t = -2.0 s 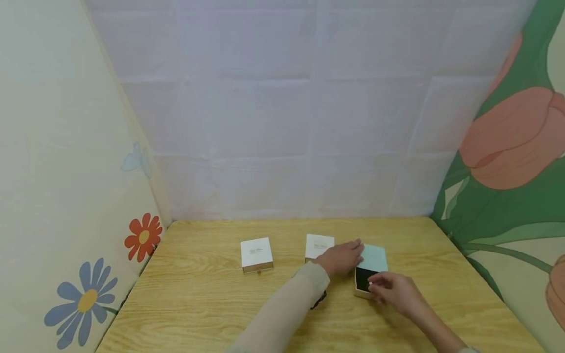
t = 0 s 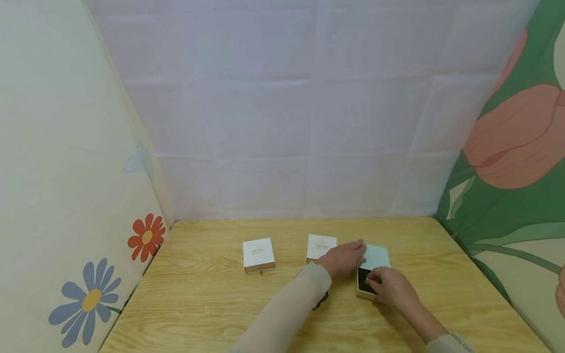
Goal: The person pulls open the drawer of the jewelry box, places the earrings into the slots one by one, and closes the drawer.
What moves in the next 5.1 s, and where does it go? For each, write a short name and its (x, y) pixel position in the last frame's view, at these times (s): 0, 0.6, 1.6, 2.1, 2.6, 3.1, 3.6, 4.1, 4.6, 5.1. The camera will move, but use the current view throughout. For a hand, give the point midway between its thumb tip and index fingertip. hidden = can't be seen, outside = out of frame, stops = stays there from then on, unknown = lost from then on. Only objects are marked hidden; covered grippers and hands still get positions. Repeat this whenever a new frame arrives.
right hand: (373, 285) (374, 285) (372, 287) (372, 287) (373, 288) (374, 285) (375, 298) (380, 306) (378, 304) (378, 298)

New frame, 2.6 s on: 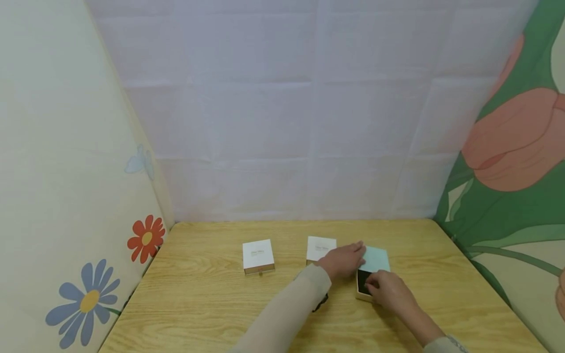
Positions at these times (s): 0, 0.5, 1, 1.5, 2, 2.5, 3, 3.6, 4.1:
right hand: (372, 290) (373, 287) (374, 300) (380, 308) (377, 305) (377, 300) (376, 293) (377, 289) (376, 285)

